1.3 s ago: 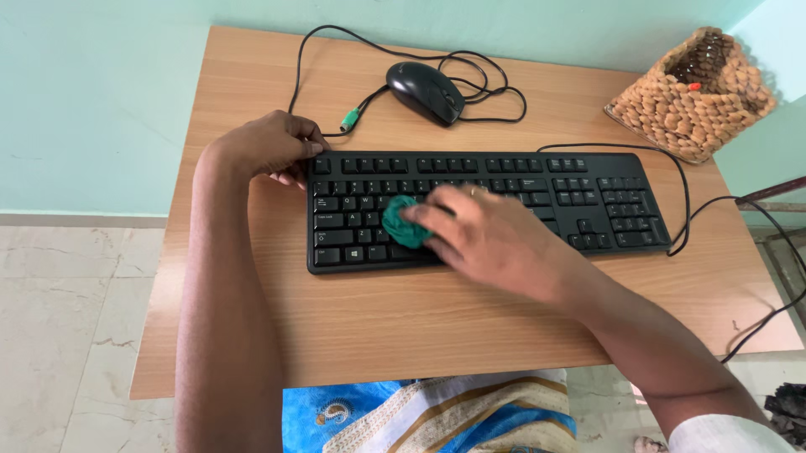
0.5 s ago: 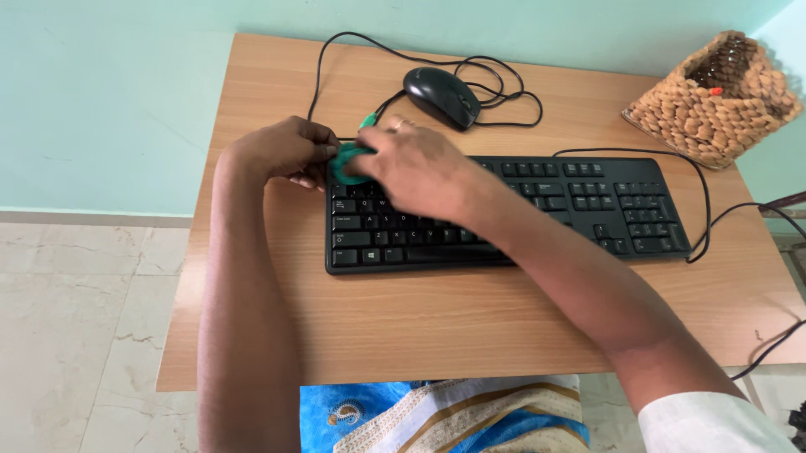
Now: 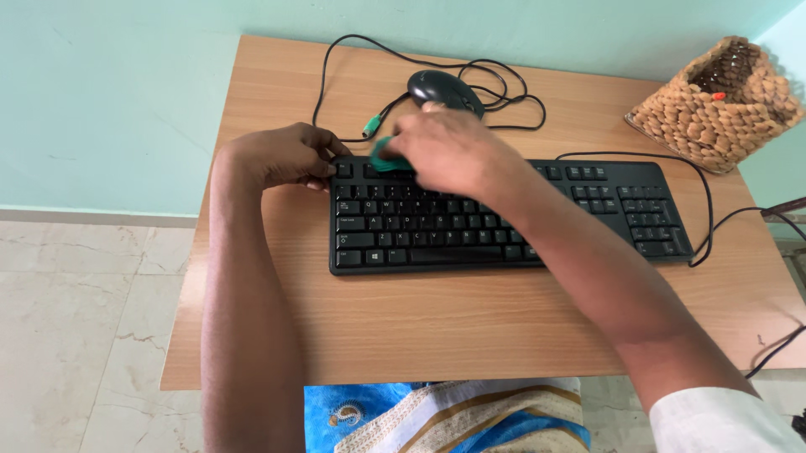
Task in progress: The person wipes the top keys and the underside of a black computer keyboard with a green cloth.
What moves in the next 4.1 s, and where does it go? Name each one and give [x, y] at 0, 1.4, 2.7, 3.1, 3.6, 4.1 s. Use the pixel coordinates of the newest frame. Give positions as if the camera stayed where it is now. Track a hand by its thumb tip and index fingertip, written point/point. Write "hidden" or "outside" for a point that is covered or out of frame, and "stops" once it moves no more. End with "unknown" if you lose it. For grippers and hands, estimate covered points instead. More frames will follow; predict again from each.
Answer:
green cloth: [388, 155] [498, 175] [672, 180] [610, 194] [693, 214] [585, 201]
left hand: [325, 175]/[342, 162] [375, 184]/[371, 155] [404, 206]/[384, 165] [406, 208]/[389, 165] [410, 206]/[392, 167] [410, 206]/[390, 173]
right hand: [429, 162]/[384, 156] [536, 186]/[489, 174] [678, 199]/[662, 169] [632, 223]/[611, 185] [686, 220]/[689, 187] [608, 225]/[581, 205]

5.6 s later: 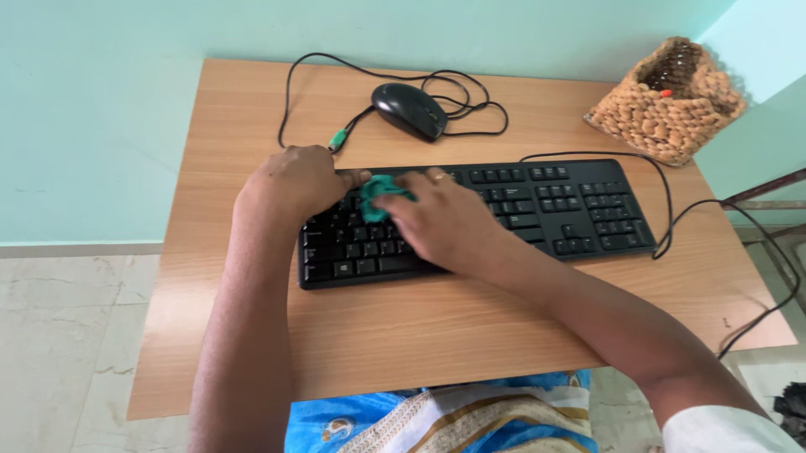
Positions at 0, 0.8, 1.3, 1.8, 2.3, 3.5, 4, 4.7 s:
green cloth: [382, 198] [614, 193] [647, 219] [522, 212] [353, 222] [578, 237] [624, 186] [549, 156]
left hand: [368, 177]/[324, 188] [376, 222]/[327, 184] [375, 221]/[324, 184] [346, 184]/[322, 186] [325, 159]/[318, 160] stops
right hand: [394, 223]/[379, 201] [617, 207]/[619, 179] [652, 236]/[652, 207] [543, 239]/[524, 196] [374, 228]/[343, 211] [584, 269]/[572, 235] [616, 201]/[620, 175] [559, 180]/[548, 143]

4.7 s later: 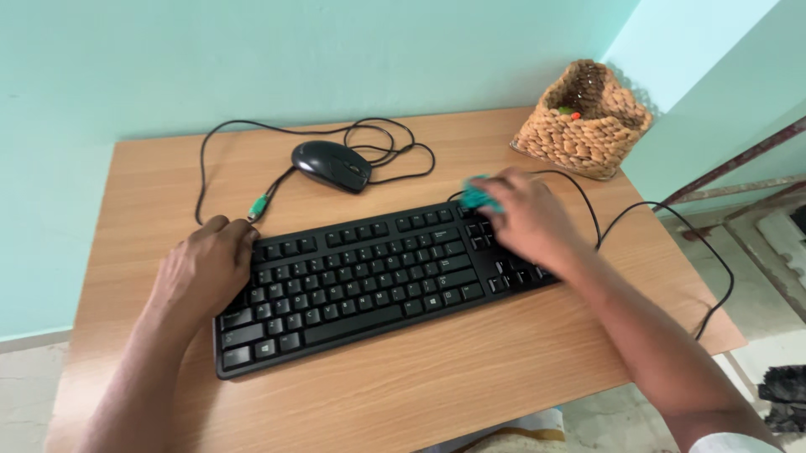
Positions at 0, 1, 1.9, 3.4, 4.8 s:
green cloth: [477, 195] [293, 234] [324, 245] [247, 281] [255, 376]
left hand: [250, 234]/[244, 238] [205, 196]/[240, 216] [219, 202]/[239, 238] [201, 195]/[241, 229] [198, 195]/[243, 232]
right hand: [491, 216]/[474, 182] [317, 240]/[289, 224] [355, 229]/[323, 236] [268, 272]/[242, 264] [287, 355]/[251, 381]

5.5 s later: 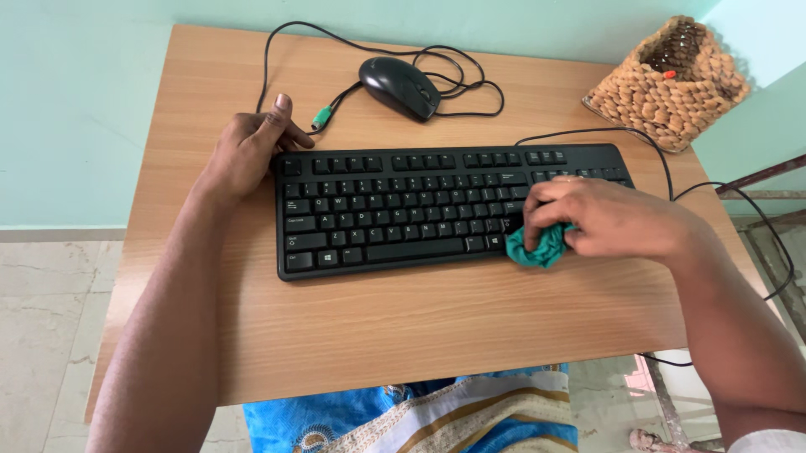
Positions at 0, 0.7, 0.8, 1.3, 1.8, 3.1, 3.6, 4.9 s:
green cloth: [538, 244] [321, 229] [309, 197] [385, 173] [530, 165] [498, 181] [503, 171] [609, 192]
left hand: [285, 96]/[305, 144] [281, 93]/[304, 148] [278, 91]/[304, 145] [289, 102]/[305, 149] [297, 113]/[299, 145] [310, 138]/[293, 152] stops
right hand: [568, 242]/[529, 242] [340, 218]/[310, 233] [318, 184]/[293, 196] [421, 171]/[383, 171] [561, 175]/[525, 161] [516, 209]/[494, 177] [519, 196]/[490, 161] [610, 190]/[597, 168]

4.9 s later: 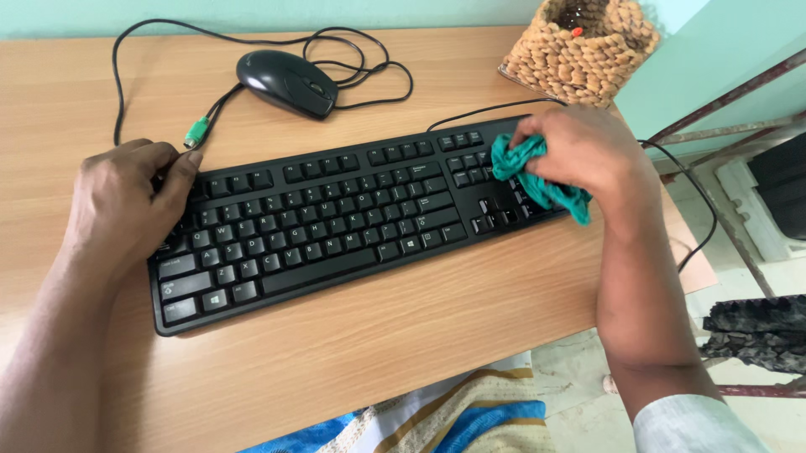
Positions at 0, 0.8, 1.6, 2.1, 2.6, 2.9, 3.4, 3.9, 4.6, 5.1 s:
green cloth: [529, 172] [472, 231] [210, 249] [201, 215] [186, 261] [195, 193] [223, 179] [241, 198] [252, 176] [266, 179]
left hand: [193, 157]/[178, 175] [193, 147]/[179, 160] [144, 119]/[195, 167] [136, 119]/[197, 167] [130, 117]/[195, 165] [133, 116]/[194, 164] [146, 119]/[196, 168] [149, 121]/[195, 170] [175, 138]/[185, 171] [157, 133]/[184, 164]
right hand: [529, 170]/[514, 148] [499, 238]/[468, 221] [238, 254]/[205, 247] [240, 202]/[208, 206] [220, 246]/[187, 253] [227, 183]/[199, 181] [251, 163]/[222, 166] [271, 185]/[245, 198] [285, 165]/[253, 169] [299, 152]/[266, 163]

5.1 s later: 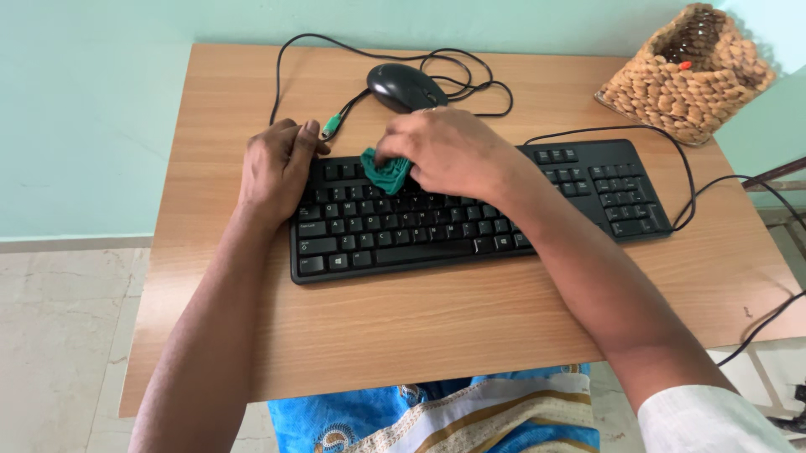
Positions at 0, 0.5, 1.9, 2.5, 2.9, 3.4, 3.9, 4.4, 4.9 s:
green cloth: [385, 170] [408, 169] [533, 164] [598, 148] [607, 154] [438, 192] [299, 202] [326, 197] [395, 180]
left hand: [311, 122]/[320, 150] [315, 126]/[324, 155] [319, 130]/[321, 158] [320, 132]/[321, 157] [323, 133]/[322, 156] [299, 116]/[315, 151] [286, 105]/[314, 154] [292, 106]/[319, 157] [312, 116]/[320, 158]
right hand: [418, 149]/[388, 156] [445, 164]/[405, 158] [556, 167]/[528, 164] [614, 149]/[585, 141] [624, 153]/[599, 144] [463, 215]/[431, 183] [323, 211]/[294, 202] [333, 242]/[323, 195] [408, 191]/[378, 161]

